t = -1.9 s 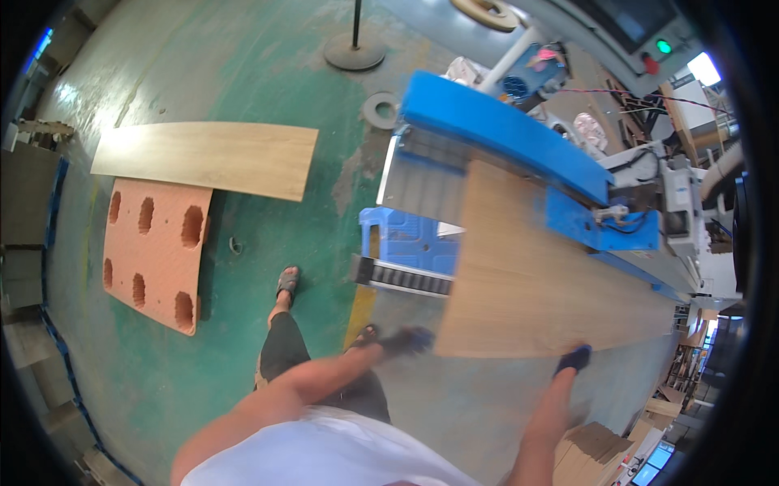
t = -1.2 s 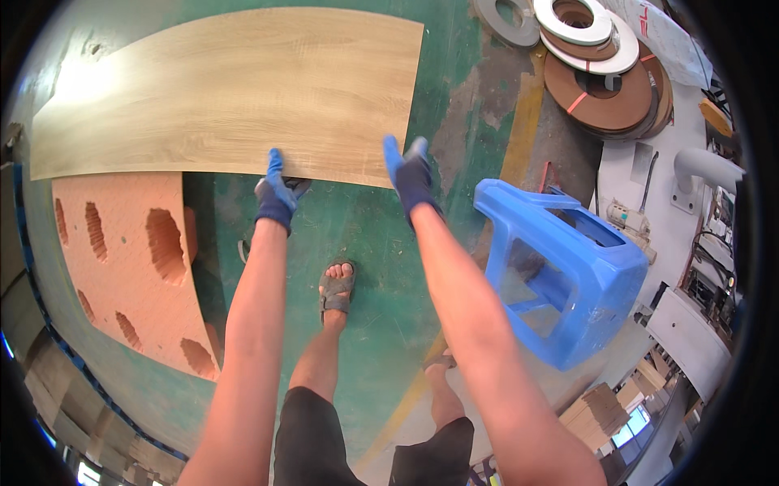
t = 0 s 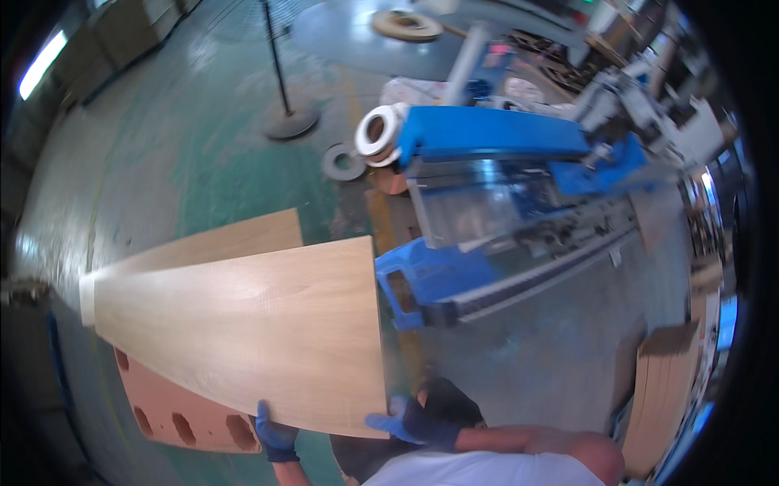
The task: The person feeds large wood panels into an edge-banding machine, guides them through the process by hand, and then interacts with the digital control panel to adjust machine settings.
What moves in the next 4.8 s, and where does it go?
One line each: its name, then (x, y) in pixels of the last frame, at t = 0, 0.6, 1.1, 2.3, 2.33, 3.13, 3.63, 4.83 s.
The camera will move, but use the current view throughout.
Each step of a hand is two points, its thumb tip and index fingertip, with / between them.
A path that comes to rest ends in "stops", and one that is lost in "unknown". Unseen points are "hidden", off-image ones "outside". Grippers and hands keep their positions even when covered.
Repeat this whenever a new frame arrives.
long light wood panel: (250, 330) (405, 292) (603, 197) (481, 262) (485, 263) (624, 216) (615, 244) (539, 253)
left hand: (261, 402)/(271, 386) (213, 369)/(224, 362) unknown
right hand: (371, 415)/(371, 406) (575, 311)/(568, 318) (567, 296)/(557, 309) (597, 272)/(592, 290) (598, 272)/(593, 290) (627, 249)/(622, 258) (576, 294)/(568, 297) (602, 284)/(590, 283)

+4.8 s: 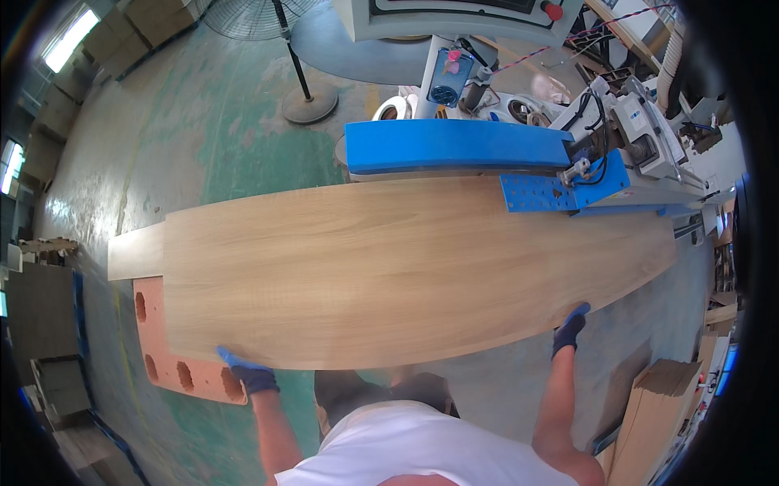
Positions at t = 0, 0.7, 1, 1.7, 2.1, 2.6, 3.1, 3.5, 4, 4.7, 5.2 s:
long light wood panel: (408, 270) (453, 259) (473, 252) (568, 254) (679, 233) stops
long light wood panel: (138, 252) (138, 252) (138, 252) (138, 252) (138, 252) (210, 226) (187, 279) (232, 292) (283, 292) (322, 287) (380, 269)
left hand: (221, 344)/(232, 328) (341, 344)/(363, 330) (406, 333)/(435, 325) (379, 324)/(382, 325) (282, 272)/(287, 275) (279, 277)/(284, 273) (258, 351)/(268, 344) (220, 356)/(230, 344) (204, 346)/(216, 339) (163, 341)/(170, 335) (171, 332)/(179, 326)
right hand: (585, 304)/(575, 300) (539, 316)/(529, 309) (505, 318)/(499, 312) (594, 307)/(588, 304) (532, 351)/(532, 346) (360, 332)/(371, 324) (292, 356)/(296, 349) (334, 360)/(338, 349) (493, 328)/(499, 328) (524, 297)/(521, 313) (541, 291)/(534, 305)

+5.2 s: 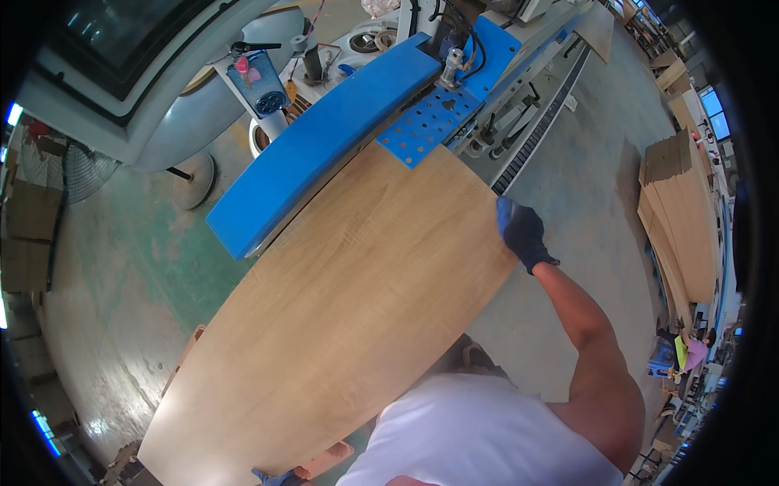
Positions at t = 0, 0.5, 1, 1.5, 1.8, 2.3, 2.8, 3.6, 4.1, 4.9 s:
long light wood panel: (341, 310) (359, 281) (401, 248) (468, 194) (531, 166) (466, 271) (513, 209) (584, 191) (581, 169) (568, 186)
left hand: (251, 460)/(253, 450) (258, 447)/(261, 437) (274, 440)/(276, 428) (314, 426)/(315, 406) (359, 388)/(361, 360) (437, 302)/(456, 274) (310, 405)/(315, 387) (437, 281)/(464, 274) (367, 363)/(380, 350) (469, 290)/(488, 286)
right hand: (503, 200)/(506, 214) (514, 187)/(517, 199) (531, 160)/(534, 176) (554, 117)/(555, 129) (567, 102)/(568, 110) (502, 222)/(512, 219) (532, 160)/(526, 168) (487, 224)/(488, 227) (540, 161)/(528, 177) (537, 186)/(528, 198)

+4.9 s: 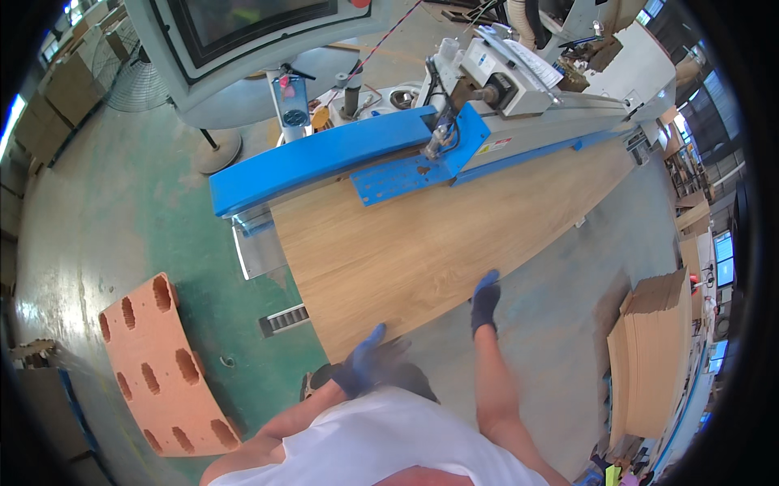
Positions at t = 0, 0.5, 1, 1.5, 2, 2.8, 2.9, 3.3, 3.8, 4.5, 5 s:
long light wood panel: (450, 237) (537, 213) (572, 6) stops
left hand: (383, 328)/(404, 335) (457, 288)/(470, 290) (356, 291)/(367, 291) (301, 244)/(312, 231) (211, 184)/(211, 184) (229, 170)/(224, 178) stops
right hand: (492, 271)/(481, 281) (514, 248)/(501, 260) (466, 320)/(460, 319) (368, 236)/(366, 193) (254, 22)/outside (303, 50)/(319, 14) (294, 41)/(314, 4) (279, 18)/outside (316, 26)/outside (333, 81)/(338, 57) (310, 82)/(311, 58)

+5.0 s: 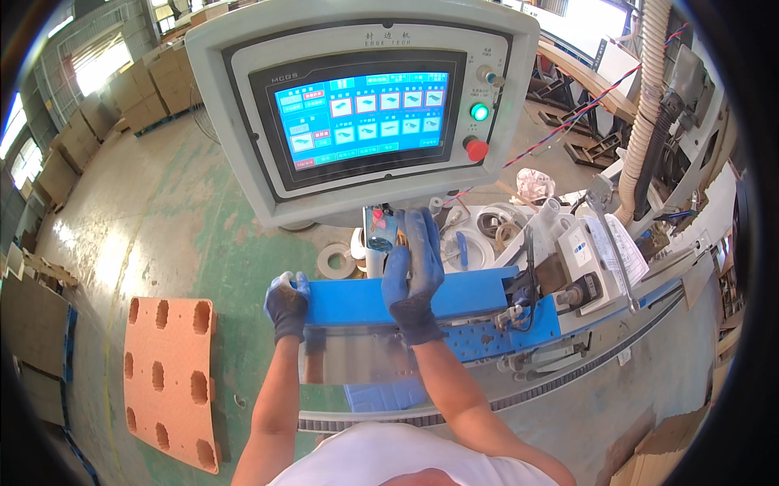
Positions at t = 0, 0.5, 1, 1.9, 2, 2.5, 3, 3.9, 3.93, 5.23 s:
left hand: (301, 275)/(293, 278) (302, 275)/(293, 278) (303, 275)/(293, 277) (296, 276)/(296, 286) (289, 274)/(288, 282) (283, 266)/(279, 275) (283, 268)/(281, 274) (290, 267)/(284, 278) stops
right hand: (407, 247)/(415, 217) (358, 219)/(351, 195) (349, 219)/(343, 187) (328, 207)/(336, 161) (319, 206)/(331, 164) (333, 209)/(352, 168) (339, 205)/(356, 166) (342, 202)/(358, 160) (342, 202)/(359, 161) (348, 201)/(366, 160)

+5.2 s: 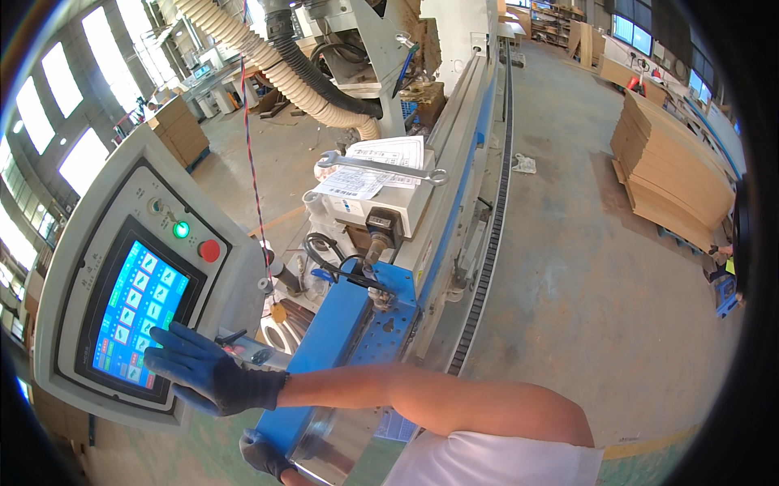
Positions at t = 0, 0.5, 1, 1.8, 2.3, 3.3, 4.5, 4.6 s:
right hand: (182, 385)/(154, 361) (188, 377)/(157, 351) (172, 375)/(142, 354) (147, 379)/(127, 370) (143, 388)/(124, 374) (145, 382)/(128, 369) (150, 374)/(131, 369) (149, 374)/(131, 369)

